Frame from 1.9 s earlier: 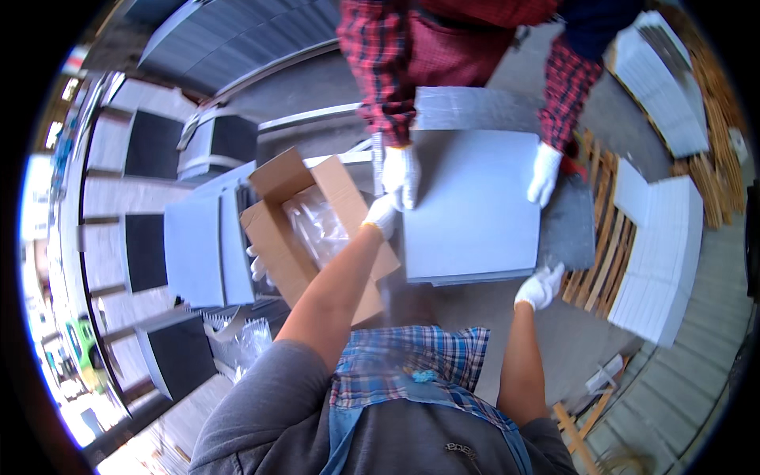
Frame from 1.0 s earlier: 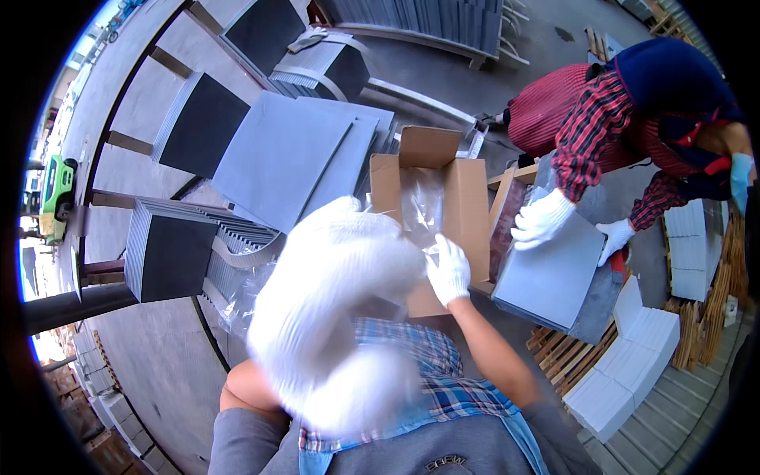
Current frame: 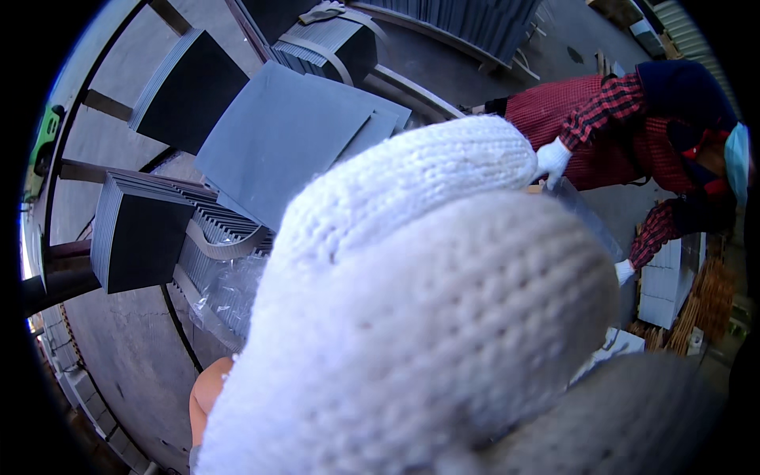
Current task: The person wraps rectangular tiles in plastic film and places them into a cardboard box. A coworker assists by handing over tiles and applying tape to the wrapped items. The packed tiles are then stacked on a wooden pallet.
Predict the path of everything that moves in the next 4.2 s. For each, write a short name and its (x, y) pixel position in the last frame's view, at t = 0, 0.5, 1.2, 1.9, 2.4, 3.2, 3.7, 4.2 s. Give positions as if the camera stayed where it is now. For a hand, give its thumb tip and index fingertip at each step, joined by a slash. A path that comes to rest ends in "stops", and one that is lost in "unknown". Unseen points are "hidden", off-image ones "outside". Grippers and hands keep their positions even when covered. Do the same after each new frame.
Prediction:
clear plastic film sheet: hidden (437, 244) (430, 254) (435, 230) (421, 235) (487, 281) (531, 326) (528, 312)
open brown cardboard box: (444, 233) (451, 239) (428, 233) (432, 218) stops
left hand: (397, 379)/(400, 338) (425, 235)/(420, 236) (401, 260)/(373, 256) (444, 261)/(429, 239) (365, 204)/(368, 206) (467, 239)/(473, 227) (543, 308)/(544, 297) (540, 265)/(535, 262)
right hand: (433, 209)/(431, 213) (437, 232)/(438, 237) (441, 245)/(437, 247) (447, 229)/(437, 236) (483, 237)/(480, 237) (535, 289)/(533, 284) (566, 329)/(567, 324) (563, 324)/(562, 320)

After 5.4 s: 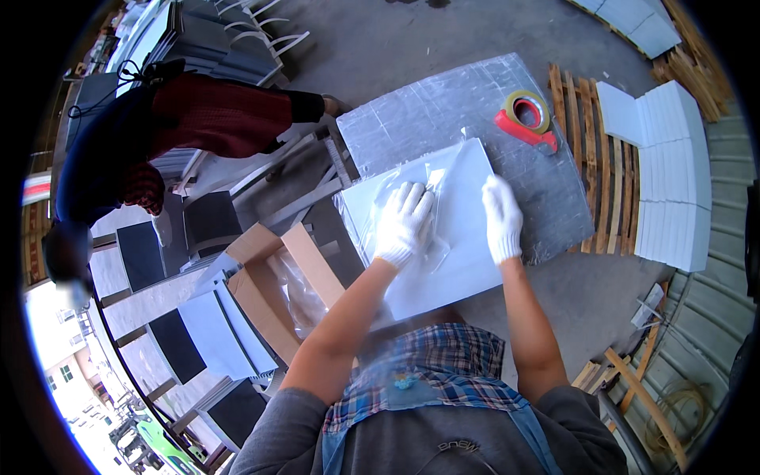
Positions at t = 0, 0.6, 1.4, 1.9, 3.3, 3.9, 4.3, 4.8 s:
clear plastic film sheet: (427, 232) (433, 233) (433, 232) (437, 231) (426, 233) (427, 232) (430, 232) (440, 274)
left hand: (430, 218)/(430, 195) (430, 215)/(425, 190) (466, 227)/(451, 190) (476, 229)/(458, 188) (388, 209)/(361, 184) (387, 208)/(359, 184) (387, 209)/(365, 187) (367, 208)/(361, 195)
right hand: (482, 194)/(490, 179) (486, 246)/(484, 251) (506, 259)/(510, 258) (530, 264)/(545, 251) (471, 223)/(486, 198) (469, 221)/(489, 196) (469, 221)/(495, 194) (490, 229)/(502, 213)

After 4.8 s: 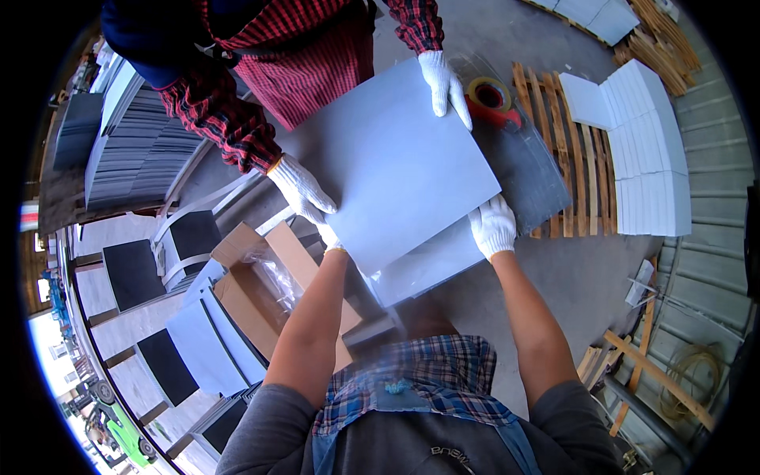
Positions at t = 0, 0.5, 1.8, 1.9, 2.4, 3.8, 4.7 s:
stack of gray rectangular tiles: (422, 253) (410, 218) (406, 213) (408, 214) (408, 211) (550, 171) (513, 172)
left hand: (348, 202)/(341, 191) (325, 200)/(326, 190) (362, 245)/(368, 247) (365, 245)/(370, 249) (365, 247)/(372, 250) (563, 203)/(587, 168) (548, 209)/(592, 175)
right hand: (469, 209)/(479, 192) (512, 219)/(524, 209) (471, 233)/(493, 213) (473, 238)/(495, 215) (476, 238)/(499, 215) (550, 232)/(571, 176) (551, 217)/(534, 203)

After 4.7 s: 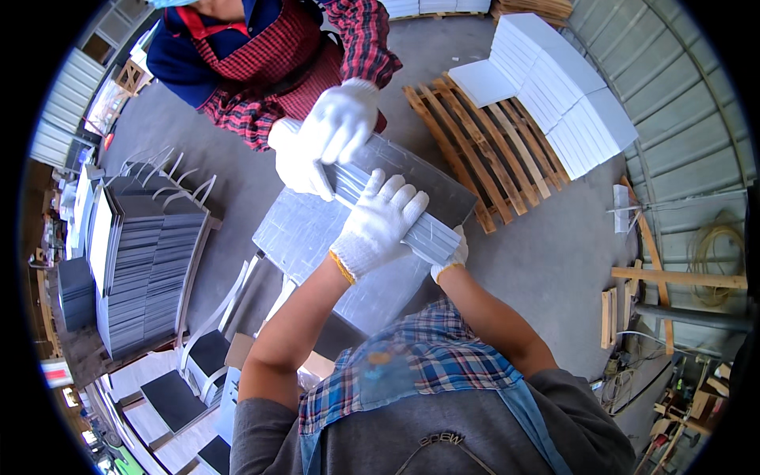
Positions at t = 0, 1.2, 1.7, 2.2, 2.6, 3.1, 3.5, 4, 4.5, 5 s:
stack of gray rectangular tiles: (392, 216) (387, 219) (363, 210) (360, 211) (361, 209) (359, 213) stops
left hand: (405, 244)/(424, 198) (405, 243)/(417, 209) (411, 227)/(417, 195) (409, 232)/(414, 199) (409, 229)/(416, 196) (409, 238)/(416, 202) (400, 247)/(410, 204) (399, 248)/(409, 206) (403, 242)/(412, 205) (402, 238)/(411, 203)
right hand: (458, 225)/(440, 220) (417, 248)/(430, 193) (419, 242)/(436, 186) (417, 238)/(435, 192) (416, 242)/(435, 191) (408, 250)/(432, 205) (399, 257)/(428, 210) (400, 258)/(427, 215) (405, 252)/(429, 203) (408, 248)/(429, 203)

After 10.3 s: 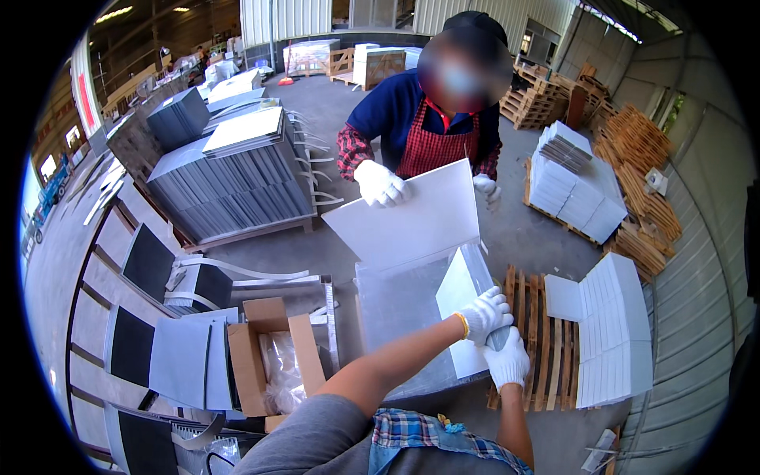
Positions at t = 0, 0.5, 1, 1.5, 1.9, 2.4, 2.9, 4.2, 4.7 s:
stack of gray rectangular tiles: (471, 304) (472, 304) (473, 304) (473, 303) (473, 304) (476, 305) (478, 308) (487, 332) (494, 354)
left hand: (480, 340)/(505, 324) (481, 341)/(505, 324) (479, 342)/(505, 324) (479, 341)/(506, 323) (480, 342)/(505, 324) (477, 343)/(504, 322) (477, 342)/(504, 323) (520, 239)/(514, 217) (542, 203)/(536, 167)
right hand: (480, 347)/(512, 331) (479, 346)/(512, 330) (480, 347)/(512, 330) (480, 347)/(512, 330) (479, 347)/(512, 331) (485, 351)/(532, 332) (478, 355)/(528, 348) (480, 355)/(510, 346) (480, 353)/(508, 344)

